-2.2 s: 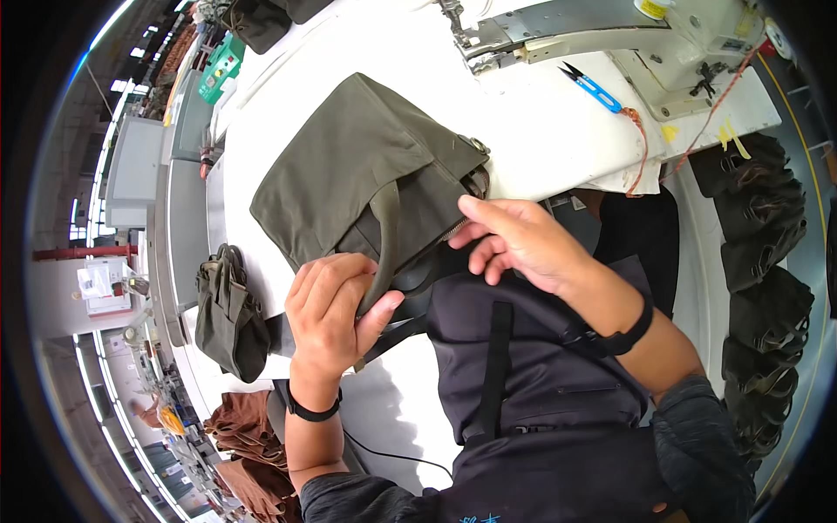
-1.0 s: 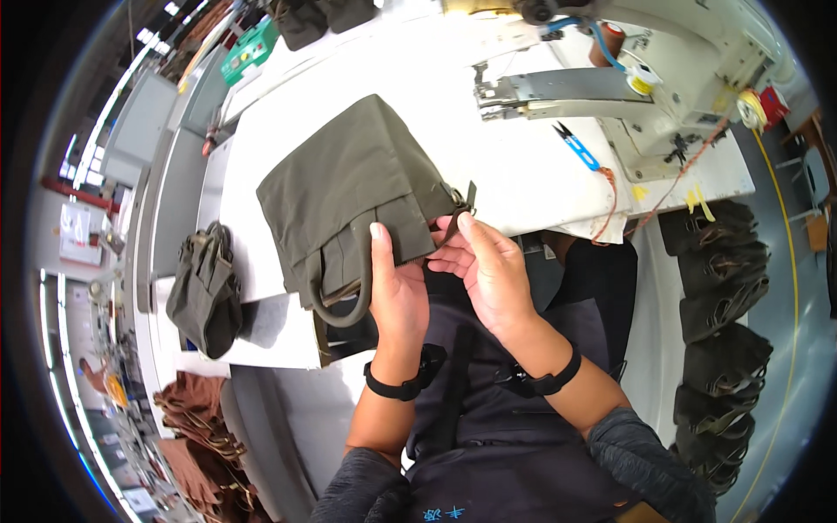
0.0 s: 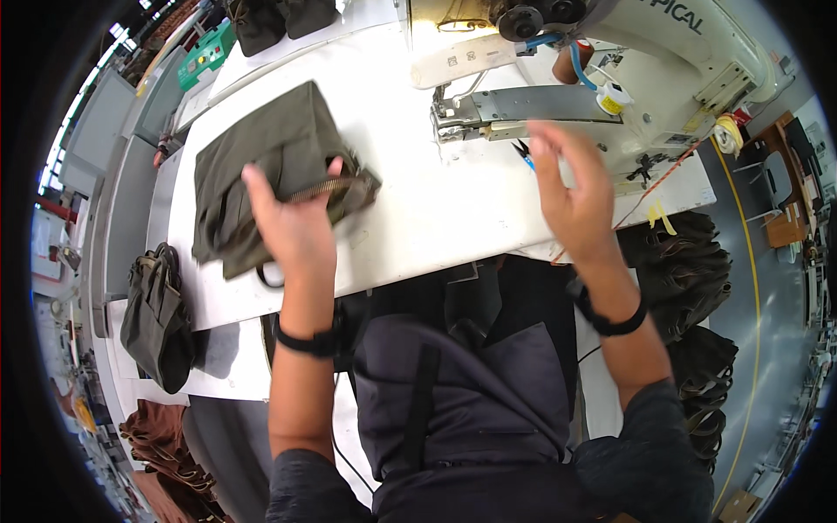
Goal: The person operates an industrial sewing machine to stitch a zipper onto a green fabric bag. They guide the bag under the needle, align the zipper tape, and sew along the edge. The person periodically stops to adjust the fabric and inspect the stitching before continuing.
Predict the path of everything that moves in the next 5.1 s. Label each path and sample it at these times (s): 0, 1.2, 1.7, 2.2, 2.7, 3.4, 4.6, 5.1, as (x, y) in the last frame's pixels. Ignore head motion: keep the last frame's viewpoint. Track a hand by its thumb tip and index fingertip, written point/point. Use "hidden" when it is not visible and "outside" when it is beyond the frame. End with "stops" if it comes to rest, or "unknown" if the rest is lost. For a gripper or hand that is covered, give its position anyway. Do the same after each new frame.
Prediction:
olive green zippered fabric bag: (275, 177) (349, 97) (340, 101) (336, 104) (338, 102) (333, 94) (347, 102) (353, 103)
left hand: (244, 168)/(275, 140) (343, 68)/(384, 43) (347, 103)/(396, 72) (339, 116)/(387, 81) (345, 118)/(393, 85) (397, 106)/(419, 88) (418, 115)/(438, 133) (421, 124)/(442, 143)
right hand: (537, 144)/(535, 129) (458, 83)/(461, 75) (465, 100)/(459, 101) (460, 109)/(456, 108) (461, 116)/(473, 111) (465, 94)/(460, 76) (462, 80)/(478, 78) (465, 88)/(479, 78)

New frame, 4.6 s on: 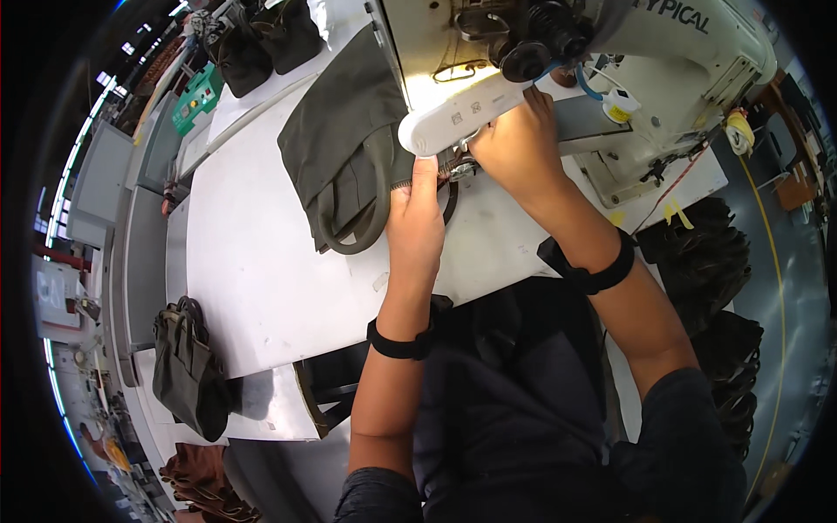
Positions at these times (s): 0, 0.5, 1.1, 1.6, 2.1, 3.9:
olive green zippered fabric bag: (348, 144) (354, 145) (353, 154) (347, 148) (344, 141) (366, 165)
left hand: (422, 149)/(445, 163) (426, 158)/(451, 174) (422, 181)/(449, 204) (450, 198)/(416, 196) (407, 170)/(396, 176) (429, 186)/(442, 162)

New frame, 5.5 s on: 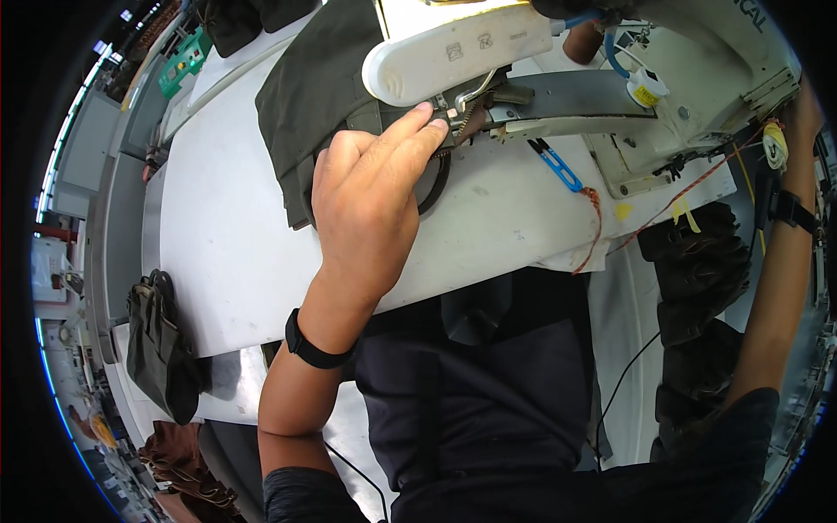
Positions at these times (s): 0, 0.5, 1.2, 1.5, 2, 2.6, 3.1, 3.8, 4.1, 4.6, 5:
olive green zippered fabric bag: (333, 111) (329, 106) (325, 110) (324, 108) (324, 113) (322, 125) (313, 118) (362, 121) (367, 115) (326, 123) (312, 120)
left hand: (408, 159)/(436, 129) (398, 161)/(438, 132) (406, 161)/(436, 129) (401, 164)/(436, 131) (402, 160)/(438, 128) (394, 170)/(428, 125) (403, 162)/(429, 124) (411, 150)/(430, 128) (413, 141)/(425, 122) (410, 149)/(431, 132) (414, 152)/(435, 134)

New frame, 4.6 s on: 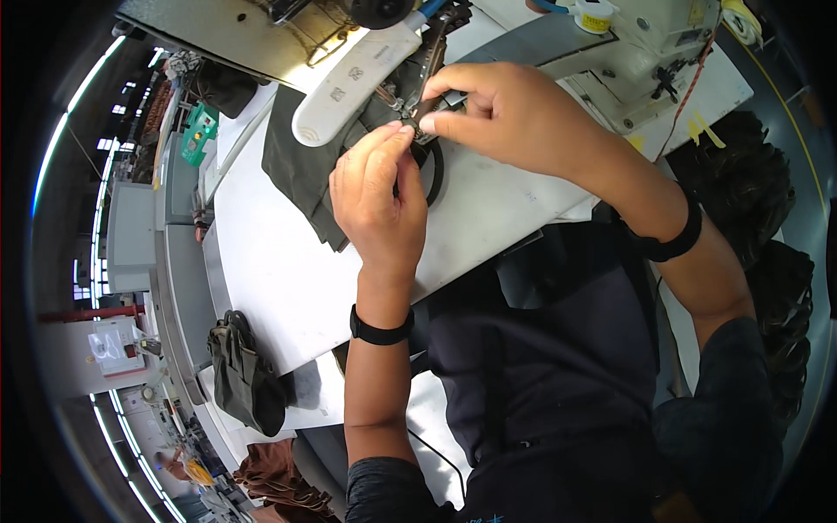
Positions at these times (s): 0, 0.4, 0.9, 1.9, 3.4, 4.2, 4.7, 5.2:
olive green zippered fabric bag: (320, 157) (309, 158) (306, 152) (306, 154) (304, 149) (304, 153) (331, 159) (381, 253)
left hand: (399, 152)/(406, 133) (403, 153)/(410, 134) (408, 147)/(412, 131) (399, 142)/(403, 131) (402, 139)/(404, 128) (400, 135)/(403, 126) (385, 108)/(391, 99) (390, 134)/(379, 131)
right hand: (438, 123)/(436, 103) (433, 104)/(444, 101) (433, 103)/(434, 93) (442, 101)/(425, 97) (429, 88)/(421, 100) (422, 86)/(426, 106) (419, 89)/(424, 105) (420, 82)/(425, 99)

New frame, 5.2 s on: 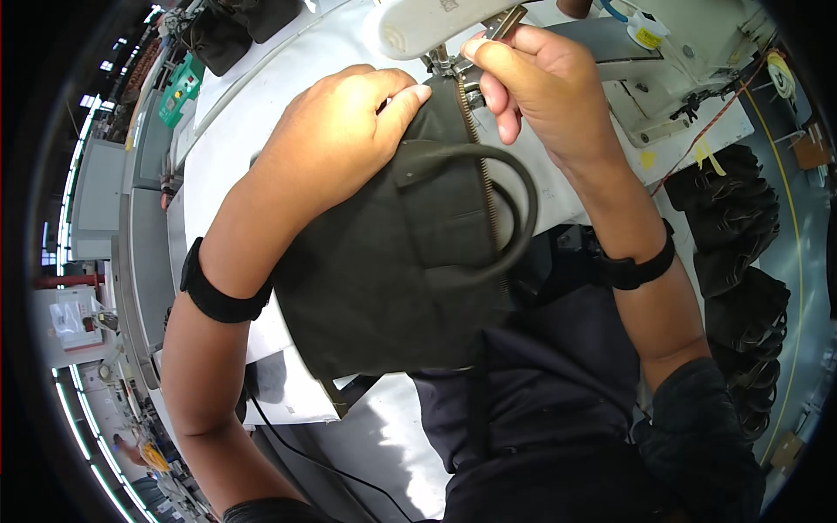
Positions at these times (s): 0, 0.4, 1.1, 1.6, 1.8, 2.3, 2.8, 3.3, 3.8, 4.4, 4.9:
olive green zippered fabric bag: (386, 235) (421, 240) (427, 255) (419, 252) (419, 238) (409, 219) (423, 230) (431, 251) (431, 224) (419, 222) (427, 224)
left hand: (416, 99)/(399, 96) (429, 90)/(431, 95) (422, 100)/(424, 112) (431, 84)/(431, 78) (412, 71)/(423, 66) (422, 52)/(428, 45) (405, 73)/(400, 58) (513, 290)/(528, 287) (493, 287)/(510, 297) (498, 290)/(512, 295) (496, 291)/(503, 291)
right hand: (472, 47)/(469, 68) (500, 49)/(487, 60) (495, 192)/(517, 231) (501, 205)/(519, 242) (497, 180)/(508, 216) (495, 152)/(489, 174) (552, 235)/(544, 240) (538, 242)/(536, 275) (517, 267)/(513, 293) (522, 259)/(515, 296) (511, 260)/(515, 295)

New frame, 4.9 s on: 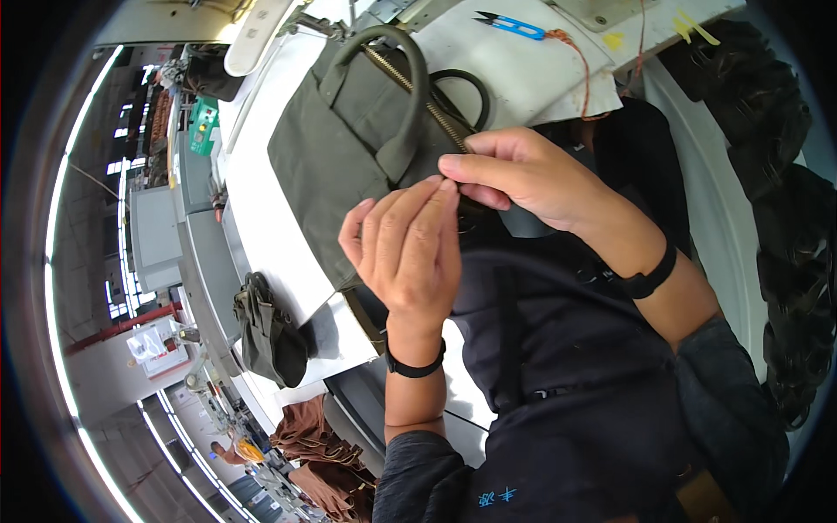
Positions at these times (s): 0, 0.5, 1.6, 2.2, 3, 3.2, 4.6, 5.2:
olive green zippered fabric bag: (360, 150) (361, 155) (348, 141) (346, 129) (329, 118) (324, 115) (311, 108) (302, 103)
left hand: (451, 196)/(446, 191) (451, 194)/(448, 191) (454, 213)/(378, 144) (470, 191)/(397, 132) (441, 149)/(394, 93) (433, 141)/(388, 85) (389, 88)/(346, 62) (365, 83)/(359, 67)
right hand: (443, 161)/(467, 195) (448, 159)/(478, 193) (449, 163)/(470, 206) (445, 159)/(468, 195) (421, 115)/(437, 150) (414, 111)/(426, 145) (377, 49)/(403, 83) (375, 54)/(381, 74)

